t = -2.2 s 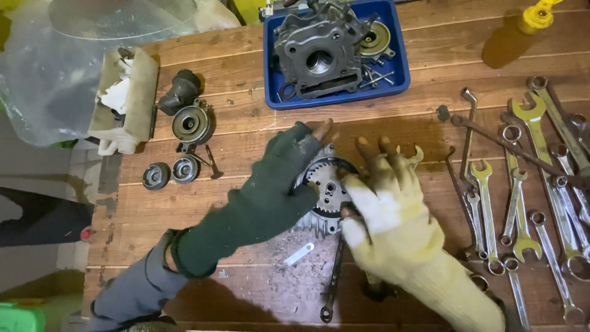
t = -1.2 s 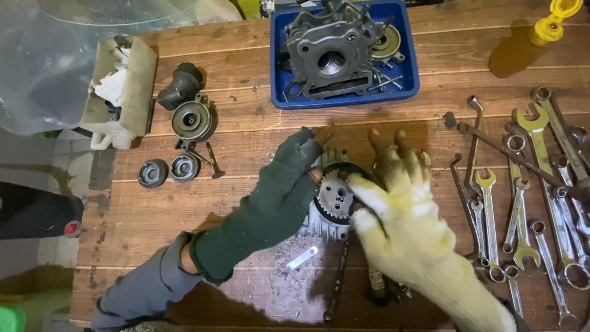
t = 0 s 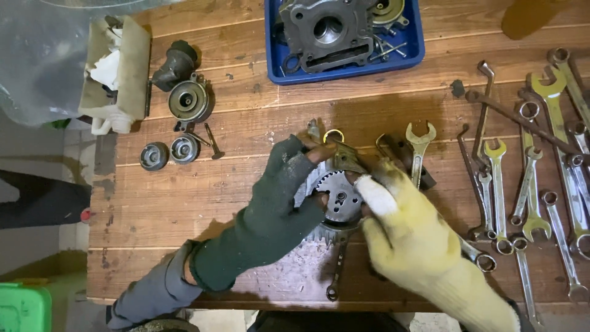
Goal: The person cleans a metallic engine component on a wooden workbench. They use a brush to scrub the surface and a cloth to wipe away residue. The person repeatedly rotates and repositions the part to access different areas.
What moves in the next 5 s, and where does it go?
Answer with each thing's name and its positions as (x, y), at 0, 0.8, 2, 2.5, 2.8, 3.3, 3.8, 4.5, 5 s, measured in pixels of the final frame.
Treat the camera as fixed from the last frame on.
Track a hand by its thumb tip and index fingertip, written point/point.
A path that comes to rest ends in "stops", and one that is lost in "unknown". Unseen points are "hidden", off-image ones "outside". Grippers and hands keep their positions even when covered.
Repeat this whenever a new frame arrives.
metal cylinder head with sprocket: (336, 192) (331, 192) (321, 189) (325, 191) (331, 187) (324, 188) (331, 186) (333, 176) (337, 179)
left hand: (319, 193)/(327, 150) (308, 192)/(320, 150) (302, 190)/(295, 155) (306, 194)/(316, 147) (307, 192)/(313, 150) (309, 193)/(306, 145) (323, 209)/(319, 160) (337, 224)/(322, 155) (337, 237)/(326, 147)
right hand: (370, 217)/(359, 180) (350, 218)/(358, 190) (336, 215)/(345, 181) (344, 214)/(353, 184) (356, 217)/(374, 192) (351, 207)/(364, 170) (353, 206)/(360, 170) (365, 186)/(370, 150) (378, 212)/(373, 164)

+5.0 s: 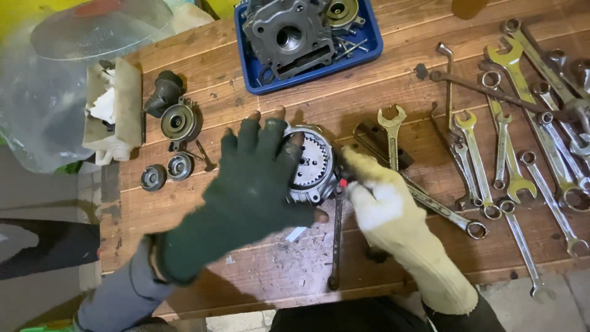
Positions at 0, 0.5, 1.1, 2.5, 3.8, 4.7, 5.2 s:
metal cylinder head with sprocket: (312, 165) (284, 158) (248, 145) (240, 137) (245, 143) (290, 166) (303, 164)
left hand: (320, 219)/(296, 136) (285, 195)/(265, 122) (233, 150)/(247, 105) (230, 136)/(235, 110) (246, 151)/(240, 116) (316, 217)/(279, 149) (317, 215)/(291, 157)
right hand: (354, 189)/(345, 148) (335, 172)/(293, 143) (298, 145)/(266, 108) (292, 151)/(284, 131) (284, 172)/(278, 141) (309, 219)/(323, 208) (310, 230)/(326, 194)

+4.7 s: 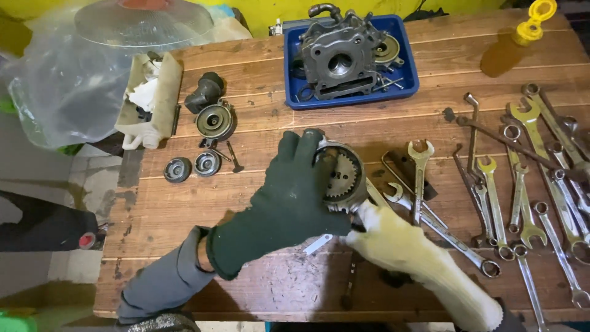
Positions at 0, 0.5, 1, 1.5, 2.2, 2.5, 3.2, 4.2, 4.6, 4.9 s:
metal cylinder head with sprocket: (338, 179) (350, 179) (349, 178) (343, 176) (343, 178) (344, 171) (336, 171) (337, 173) stops
left hand: (358, 231)/(329, 161) (356, 229)/(341, 171) (360, 231)/(350, 170) (342, 226)/(325, 166) (361, 219)/(342, 160) (356, 213)/(337, 149) (351, 206)/(333, 149) (317, 171)/(319, 153) (333, 202)/(319, 153) (333, 207)/(318, 157)
right hand: (346, 233)/(355, 225) (339, 245)/(351, 213) (378, 249)/(363, 224) (373, 202)/(373, 182) (356, 186)/(345, 152) (376, 178)/(363, 153) (364, 175)/(348, 148) (365, 179)/(357, 154) (363, 180)/(347, 149) (368, 184)/(351, 154)

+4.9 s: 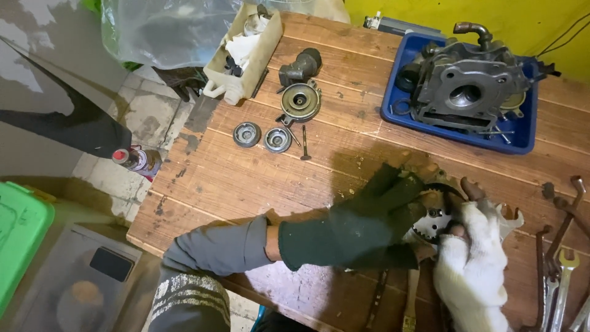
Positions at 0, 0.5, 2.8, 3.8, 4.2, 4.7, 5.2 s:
metal cylinder head with sprocket: (433, 219) (426, 219) (415, 212) stops
cut-open plastic parts container: (242, 53) (242, 53) (271, 113) (313, 218) stops
crumpled white cloth: (242, 47) (242, 47) (242, 47) (328, 207) (309, 180) (312, 153) (310, 153)
left hand: (433, 257)/(434, 196) (405, 212)/(422, 201) (224, 130)/(225, 150) (289, 209)/(312, 195) (288, 170)/(305, 157) (284, 146)/(301, 132) (278, 146)/(295, 132)

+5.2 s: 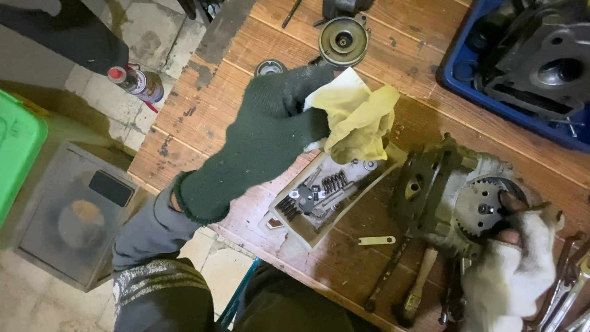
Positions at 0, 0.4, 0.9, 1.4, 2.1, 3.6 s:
metal cylinder head with sprocket: (456, 202) (463, 203) (463, 203) (463, 203) (463, 203) (477, 198)
crumpled white cloth: (353, 116) (351, 118) (324, 133) (317, 138) (352, 170) (388, 164)
left hand: (340, 113)/(362, 94) (338, 116)/(356, 96) (294, 135)/(327, 107) (303, 135)/(320, 101) (329, 179)/(348, 161) (488, 233)/(498, 193)
right hand: (508, 237)/(505, 198) (389, 252)/(382, 237) (376, 166)/(372, 178) (322, 199)/(325, 193) (508, 236)/(520, 228) (490, 228)/(512, 200)

